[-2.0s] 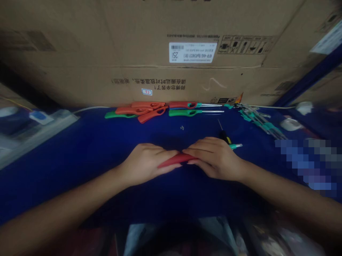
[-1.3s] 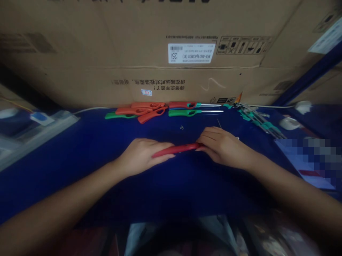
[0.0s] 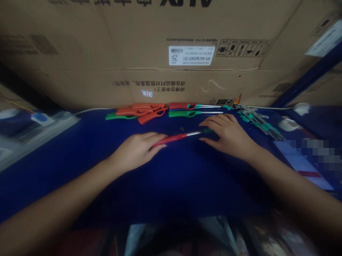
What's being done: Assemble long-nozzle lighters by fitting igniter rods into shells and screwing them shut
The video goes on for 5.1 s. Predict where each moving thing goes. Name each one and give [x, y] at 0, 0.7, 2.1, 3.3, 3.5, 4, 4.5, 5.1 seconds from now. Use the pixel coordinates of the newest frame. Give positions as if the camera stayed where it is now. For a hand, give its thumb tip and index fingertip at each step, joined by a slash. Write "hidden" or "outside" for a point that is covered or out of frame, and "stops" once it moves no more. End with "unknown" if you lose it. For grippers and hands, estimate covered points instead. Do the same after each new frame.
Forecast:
red long-nozzle lighter: [175, 138] [181, 147] [182, 147] [184, 149] [187, 153] [188, 154] [189, 153] [199, 154]
black and yellow screwdriver: [223, 134] [223, 134] [223, 134] [208, 129] [206, 134] [207, 136] [208, 133] [218, 113]
small metal screw: hidden hidden hidden hidden hidden [183, 131] [185, 127] [187, 115]
left hand: [165, 147]/[168, 139] [171, 155]/[174, 149] [165, 152]/[167, 145] [165, 156]/[168, 148] [167, 159]/[172, 151] [168, 159]/[174, 150] [170, 160]/[175, 150] [182, 165]/[186, 154]
right hand: [202, 138]/[200, 127] [196, 147]/[192, 144] [201, 139]/[206, 142] [206, 133]/[206, 134] [205, 137]/[205, 139] [205, 139]/[205, 140] [206, 136]/[207, 137] [209, 115]/[213, 113]

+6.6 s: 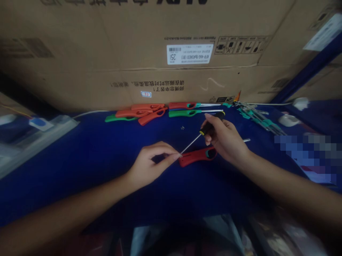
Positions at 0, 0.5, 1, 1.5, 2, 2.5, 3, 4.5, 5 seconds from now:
black and yellow screwdriver: [205, 130] [205, 130] [205, 130] [207, 132] [208, 141] [207, 141] [208, 133] [204, 135] [212, 135]
small metal screw: [180, 155] [180, 153] [180, 154] [180, 158] [186, 173] [188, 176] hidden hidden hidden
left hand: [178, 157]/[181, 158] [178, 155]/[179, 156] [180, 157]/[181, 159] [181, 161]/[182, 162] [186, 178]/[187, 179] [189, 181]/[189, 182] [182, 169]/[186, 151] [191, 164]/[197, 156] [199, 171]/[202, 156]
right hand: [204, 113]/[205, 126] [205, 114]/[206, 126] [204, 114]/[205, 127] [204, 117]/[206, 128] [194, 160]/[207, 117] [196, 160]/[205, 119] [197, 147]/[211, 112] [196, 146]/[197, 119] [201, 142]/[201, 120]

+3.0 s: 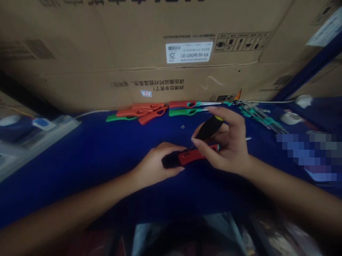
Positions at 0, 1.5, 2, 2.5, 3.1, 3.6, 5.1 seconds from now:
red long-nozzle lighter: [196, 154] [199, 155] [203, 157] stops
black and yellow screwdriver: [206, 132] [203, 134] [211, 134] [203, 130] [211, 136] [206, 144] [210, 140]
left hand: [182, 168]/[186, 150] [191, 163]/[197, 154] [199, 170]/[202, 155] stops
right hand: [196, 146]/[209, 111] [195, 144]/[196, 118] [200, 140]/[199, 119] [208, 130]/[196, 109] [202, 141]/[199, 121] [206, 149]/[194, 127] [208, 140]/[202, 121]

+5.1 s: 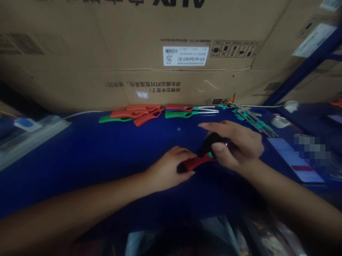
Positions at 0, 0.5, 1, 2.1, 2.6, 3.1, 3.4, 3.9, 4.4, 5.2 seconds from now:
black and yellow screwdriver: [207, 144] [198, 139] [201, 144] [206, 144] [206, 142] [206, 142] [203, 143] [205, 144] [207, 148] [205, 146]
right hand: [205, 144]/[200, 124] [208, 141]/[189, 125] [205, 146]/[191, 128] [203, 146]/[195, 132] [202, 144]/[194, 128] [205, 142]/[198, 128] [203, 144]/[194, 132] [199, 148]/[195, 134] [201, 153]/[195, 135] [198, 151]/[193, 137]

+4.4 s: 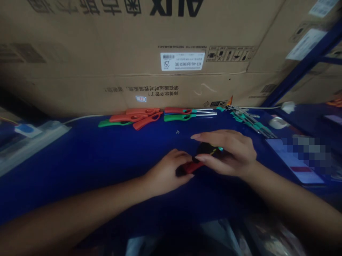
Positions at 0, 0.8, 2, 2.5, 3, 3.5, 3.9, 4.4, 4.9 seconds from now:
red long-nozzle lighter: [197, 165] [198, 164] [200, 163] [184, 143] [181, 115] stops
black and yellow screwdriver: hidden [204, 148] hidden [246, 103] [239, 123] [228, 125] [228, 124] [209, 130] [209, 130]
red lighter shell half: [124, 117] [124, 117] [124, 117] [124, 117] [124, 117] [124, 117] [124, 117] [124, 117] [131, 114]
left hand: [193, 175]/[195, 165] [193, 175]/[194, 166] [186, 173]/[192, 166] [165, 149]/[166, 145] [169, 122]/[170, 120] [173, 117]/[172, 112] [175, 116]/[175, 111] [167, 118]/[170, 111] [131, 119]/[129, 120]
right hand: [199, 156]/[192, 139] [195, 154]/[190, 140] [199, 138]/[200, 121] [215, 111]/[215, 105] [207, 127]/[207, 126] [207, 145]/[202, 132] [207, 143]/[202, 131] [203, 138]/[202, 131] [196, 137]/[196, 134]

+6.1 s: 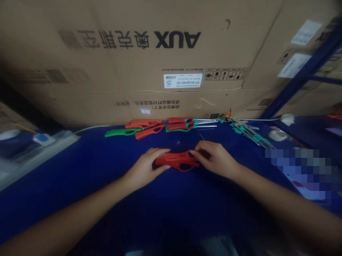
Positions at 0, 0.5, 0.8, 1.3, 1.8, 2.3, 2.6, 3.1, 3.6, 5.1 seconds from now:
red lighter shell half: [181, 163] [181, 180] [182, 182] [180, 174] [180, 174] [180, 174] [183, 172] [180, 175] stops
left hand: [169, 166]/[171, 151] [166, 163]/[171, 151] [170, 173]/[178, 164] [168, 169]/[176, 163] [168, 169]/[175, 164] [168, 168]/[174, 165] [167, 169]/[174, 164] [165, 168]/[173, 165] [161, 170]/[172, 167] [161, 170]/[172, 167]
right hand: [193, 153]/[197, 158] [192, 172]/[204, 176] [194, 175]/[195, 167] [193, 168]/[187, 165] [192, 166]/[187, 166] [191, 166]/[185, 166] [193, 153]/[190, 151] [246, 136]/[249, 131] [246, 133]/[248, 128] unknown

